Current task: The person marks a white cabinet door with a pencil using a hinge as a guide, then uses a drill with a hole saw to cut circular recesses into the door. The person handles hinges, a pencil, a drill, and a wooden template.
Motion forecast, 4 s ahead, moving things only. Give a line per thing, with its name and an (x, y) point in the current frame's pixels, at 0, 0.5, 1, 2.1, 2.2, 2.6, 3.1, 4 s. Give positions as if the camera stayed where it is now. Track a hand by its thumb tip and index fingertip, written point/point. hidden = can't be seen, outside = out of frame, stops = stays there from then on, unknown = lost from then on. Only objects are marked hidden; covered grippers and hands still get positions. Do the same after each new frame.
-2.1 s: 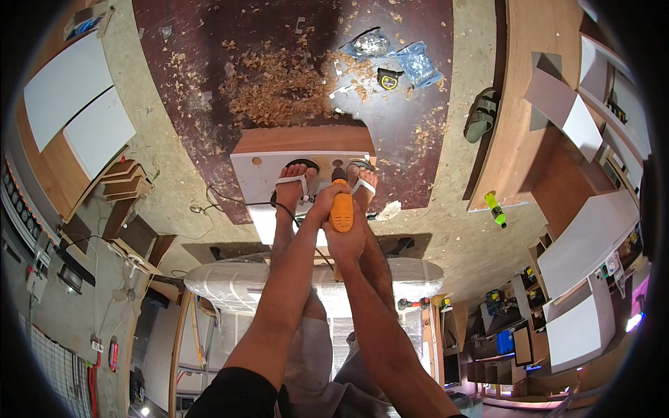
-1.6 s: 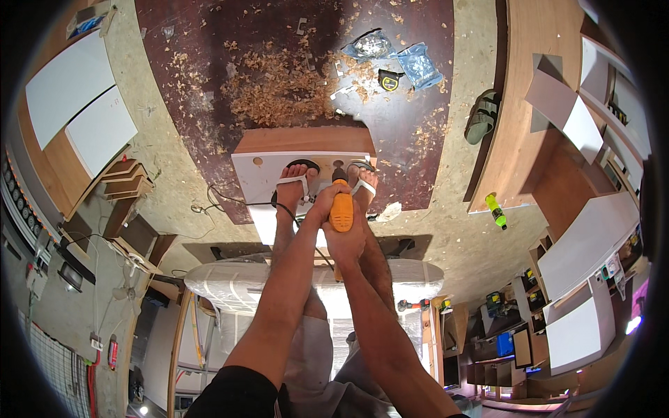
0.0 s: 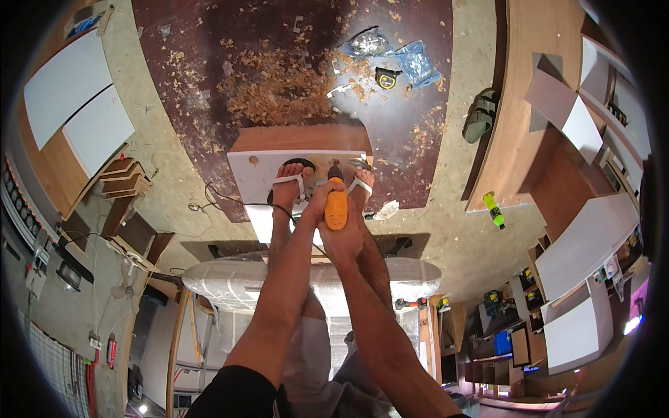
orange corded electric drill: (336, 204) (336, 203) (337, 202) (341, 208) (341, 213) (274, 232) (276, 239) (290, 255)
left hand: (339, 184)/(343, 188) (340, 183)/(344, 187) (340, 181)/(344, 185) (344, 187)/(348, 190) (344, 192)/(348, 194) (264, 204)/(277, 201) (273, 219)/(268, 207) (296, 238)/(286, 224)
right hand: (322, 221)/(352, 195) (322, 221)/(352, 194) (322, 220)/(352, 194) (323, 226)/(353, 201) (322, 233)/(353, 207) (310, 254)/(321, 214) (356, 183)/(361, 153) (328, 230)/(344, 236)

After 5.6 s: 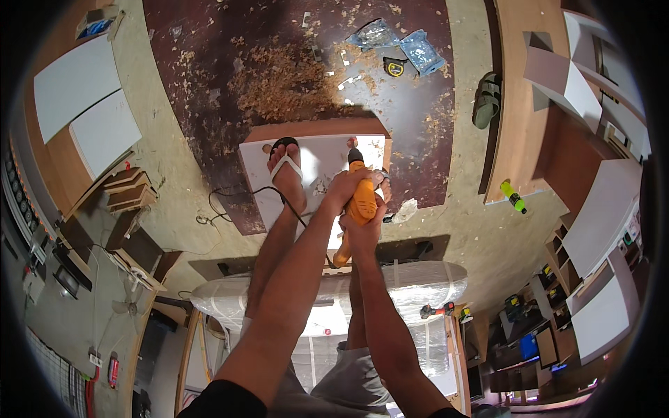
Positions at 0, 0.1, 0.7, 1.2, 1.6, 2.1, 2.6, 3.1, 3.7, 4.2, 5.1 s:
orange corded electric drill: (362, 195) (362, 192) (364, 185) stops
left hand: (368, 170)/(367, 179) (369, 169)/(367, 178) (367, 158)/(365, 170) (366, 161)/(364, 170) (366, 156)/(369, 166) stops
right hand: (343, 216)/(370, 195) (343, 214)/(370, 193) (344, 204)/(371, 182) (341, 197)/(366, 176) (347, 192)/(371, 169) (341, 191)/(366, 170) (340, 193)/(368, 170) (340, 192)/(368, 168) (344, 189)/(374, 163) (348, 195)/(376, 170) (344, 198)/(373, 173)

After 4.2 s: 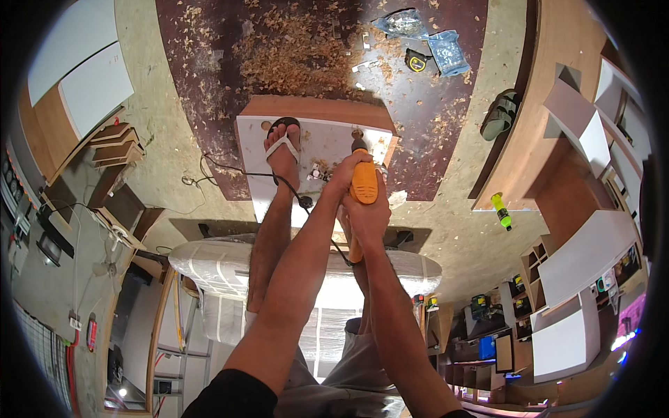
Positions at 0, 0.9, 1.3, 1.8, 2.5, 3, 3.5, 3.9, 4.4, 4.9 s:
orange corded electric drill: (364, 179) (361, 181) (363, 183) (366, 183) (404, 223) (376, 220) (283, 183) (278, 171) (271, 167) (270, 167)
left hand: (367, 154)/(369, 160) (364, 155)/(368, 161) (367, 156)/(370, 162) (368, 157)/(371, 164) (347, 140)/(347, 127) (302, 124)/(284, 99) (275, 162)/(288, 161) (270, 150)/(284, 150) (278, 146)/(288, 150) (277, 146)/(285, 150)
right hand: (344, 195)/(377, 172) (340, 198)/(373, 175) (343, 199)/(376, 176) (348, 202)/(377, 178) (391, 234)/(394, 227) (362, 232)/(372, 217) (281, 214)/(298, 170) (271, 202)/(291, 162) (249, 191)/(279, 158) (247, 190)/(276, 154)

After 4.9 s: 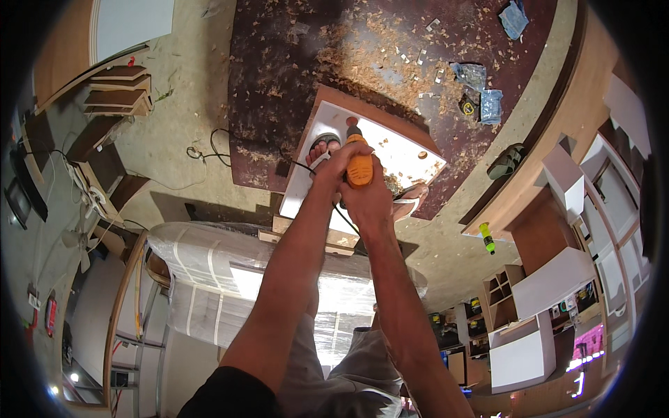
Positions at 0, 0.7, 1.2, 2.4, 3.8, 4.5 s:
left hand: (366, 146)/(367, 151) (361, 139)/(363, 146) (363, 142)/(366, 148) (351, 140)/(357, 147) (341, 137)/(326, 143) (340, 137)/(326, 147)

